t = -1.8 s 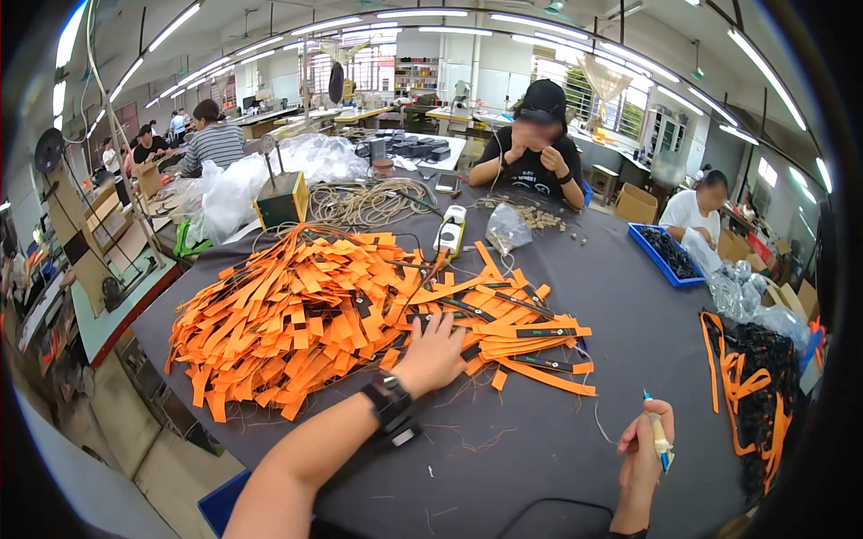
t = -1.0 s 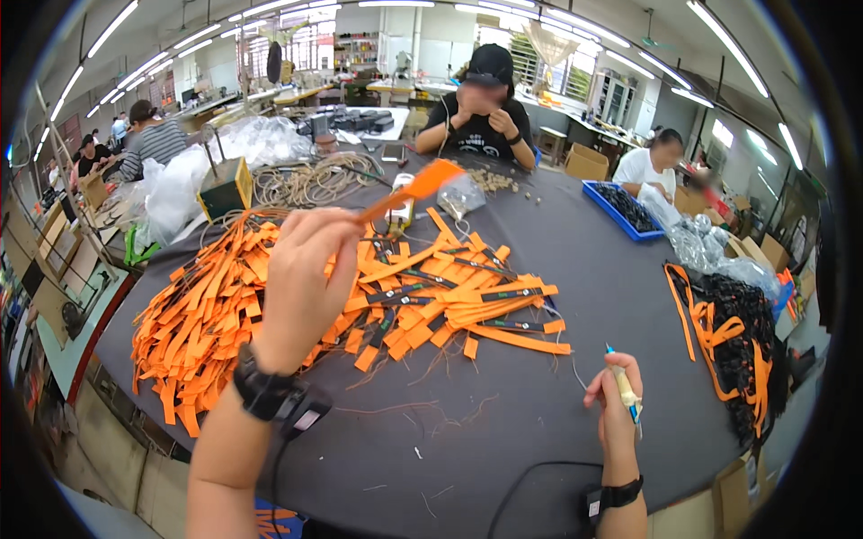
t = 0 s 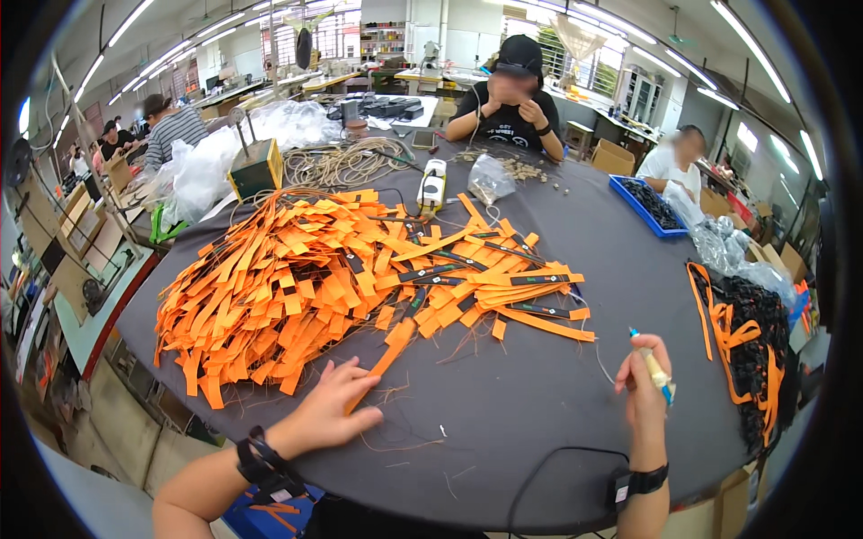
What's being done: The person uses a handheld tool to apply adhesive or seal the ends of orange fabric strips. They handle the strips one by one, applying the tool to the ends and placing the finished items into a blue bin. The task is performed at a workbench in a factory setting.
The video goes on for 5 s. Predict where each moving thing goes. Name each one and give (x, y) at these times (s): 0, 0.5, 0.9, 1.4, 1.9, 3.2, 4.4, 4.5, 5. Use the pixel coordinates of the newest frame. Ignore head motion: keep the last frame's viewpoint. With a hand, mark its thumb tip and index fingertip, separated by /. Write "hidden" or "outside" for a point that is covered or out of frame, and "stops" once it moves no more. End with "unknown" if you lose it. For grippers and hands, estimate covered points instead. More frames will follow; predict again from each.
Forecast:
cream and blue corded heat pen: (653, 367) (773, 224) (666, 322) (543, 374) (564, 367) (492, 378) stops
orange fabric strip with black label: (379, 368) (395, 387) (410, 404) (438, 398) (471, 393) stops
left hand: (376, 415)/(378, 384) outside (392, 392)/(407, 392) (415, 409)/(415, 393) (416, 404)/(423, 386) (422, 393)/(418, 389) (428, 384)/(426, 381) stops
right hand: (636, 350)/(636, 341) (756, 207)/(746, 195) (669, 303)/(634, 288) (524, 363)/(515, 372) (554, 352)/(546, 362) (457, 376)/(460, 378) stops

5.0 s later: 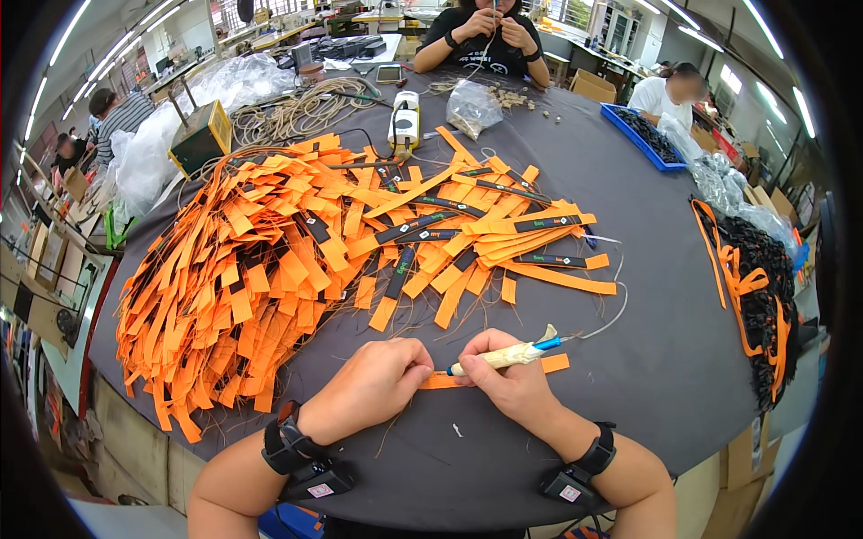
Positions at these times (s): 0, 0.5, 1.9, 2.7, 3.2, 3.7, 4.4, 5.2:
cream and blue corded heat pen: (504, 357) (504, 357) hidden (566, 317) (637, 289) (581, 353) (524, 365) (520, 371)
orange fabric strip with black label: (488, 375) (488, 376) (488, 374) (488, 370) (504, 389) stops
left hand: (425, 370)/(423, 366) (425, 369)/(423, 366) (427, 366)/(423, 367) (430, 384)/(425, 373) (432, 400)/(446, 373) (441, 399)/(442, 381) (436, 399)/(438, 392) (440, 392)/(440, 386)

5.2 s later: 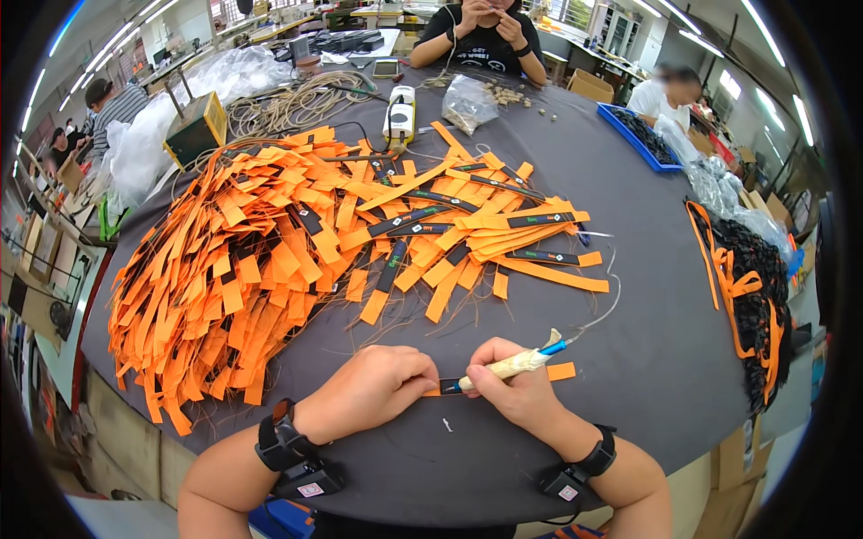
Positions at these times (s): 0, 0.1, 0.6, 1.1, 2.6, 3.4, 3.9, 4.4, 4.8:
cream and blue corded heat pen: (511, 367) (512, 366) (511, 366) (511, 366) (513, 359) (510, 361) (516, 353) (642, 287) (678, 278)
orange fabric strip with black label: (492, 383) (492, 382) (490, 382) (490, 382) (494, 383) (491, 383) (489, 382) (490, 370) (427, 317)
left hand: (431, 386)/(431, 380) (430, 385)/(430, 381) (431, 383)/(431, 380) (432, 382)/(431, 379) (426, 376)/(425, 373) (425, 372)/(429, 368) (395, 337)/(396, 333) (443, 397)/(435, 381) (362, 358)/(368, 342)
right hand: (468, 371)/(472, 374) (468, 371)/(471, 374) (468, 371)/(472, 374) (468, 371)/(472, 374) (474, 360)/(472, 362) (469, 363)/(471, 365) (479, 354)/(479, 357) (639, 263)/(618, 278) (674, 251)/(655, 267)

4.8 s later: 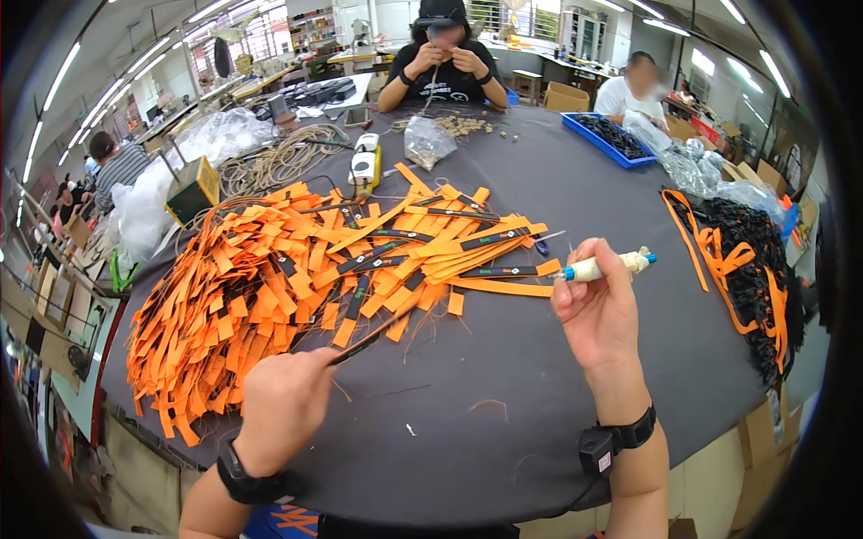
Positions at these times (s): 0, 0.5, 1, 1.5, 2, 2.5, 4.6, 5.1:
cream and blue corded heat pen: (607, 267) (519, 309) (539, 299) (725, 299) (656, 310) (590, 368) (490, 342) (492, 341)
orange fabric strip with black label: (372, 337) (237, 523) hidden hidden hidden hidden hidden hidden
stacked bundle of orange strips: (484, 248) (484, 248) (484, 248) (484, 248) (484, 248) (487, 243) (466, 249) (466, 249)
left hand: (321, 373)/(324, 360) outside/(231, 536) outside/(253, 511) (497, 445)/(483, 383) (476, 334)/(484, 312) (464, 260)/(463, 244) (412, 407)/(406, 387) (422, 394)/(412, 384)
right hand: (597, 240)/(579, 261) (517, 287)/(503, 301) (540, 270)/(522, 294) (729, 257)/(712, 293) (653, 294)/(639, 313) (567, 368)/(562, 370) (473, 335)/(467, 351) (476, 331)/(467, 345)

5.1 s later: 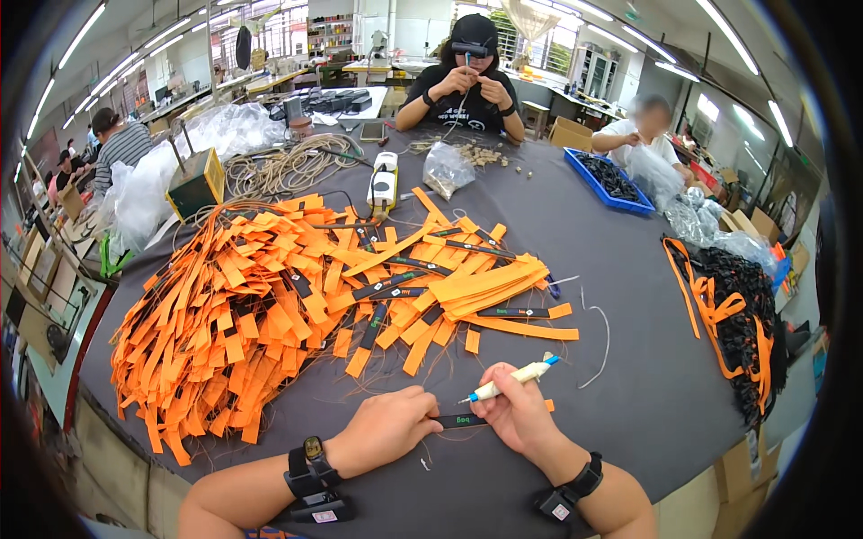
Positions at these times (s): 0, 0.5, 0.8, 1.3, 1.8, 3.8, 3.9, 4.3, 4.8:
cream and blue corded heat pen: (512, 380) (515, 378) (515, 377) (506, 388) (500, 397) (492, 402) stops
left hand: (438, 426)/(429, 417) (433, 413)/(426, 411) (436, 408)/(432, 412) (422, 417)/(427, 408) (421, 402)/(428, 398) (424, 396)/(429, 394) (424, 396)/(428, 393) (416, 391)/(423, 388) (423, 394)/(430, 389)
right hand: (498, 370)/(488, 383) (502, 368)/(493, 380) (505, 363)/(495, 374) (483, 382)/(476, 390) (467, 395)/(467, 400) (455, 403)/(458, 407) (455, 403)/(458, 407) (462, 400)/(464, 406) (458, 407)/(460, 412)

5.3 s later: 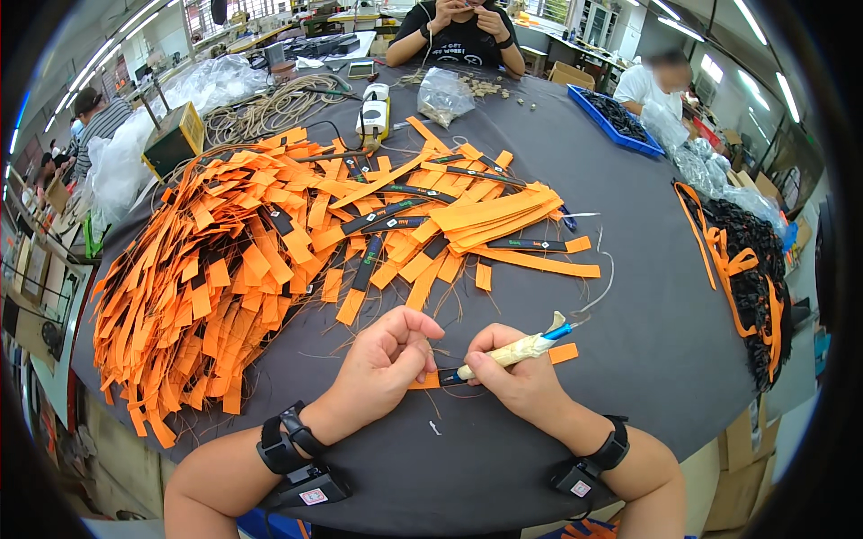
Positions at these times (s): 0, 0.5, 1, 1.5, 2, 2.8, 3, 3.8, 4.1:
cream and blue corded heat pen: (514, 353) (517, 349) (515, 351) (600, 304) (631, 283) (531, 340) (528, 341) (511, 358) (511, 359)
left hand: (429, 342)/(437, 336) (423, 336)/(431, 328) (422, 334)/(431, 328) (410, 375)/(419, 344) (433, 388)/(431, 372) (420, 405)/(430, 373) (424, 394)/(432, 379) (428, 389)/(426, 383) (428, 387)/(427, 381)
right hand: (468, 358)/(470, 364) (470, 353)/(473, 359) (471, 356)/(472, 358) (587, 286)/(571, 299) (616, 261)/(604, 273) (503, 333)/(496, 349) (498, 338)/(490, 351) (467, 364)/(468, 371) (466, 366)/(468, 370)

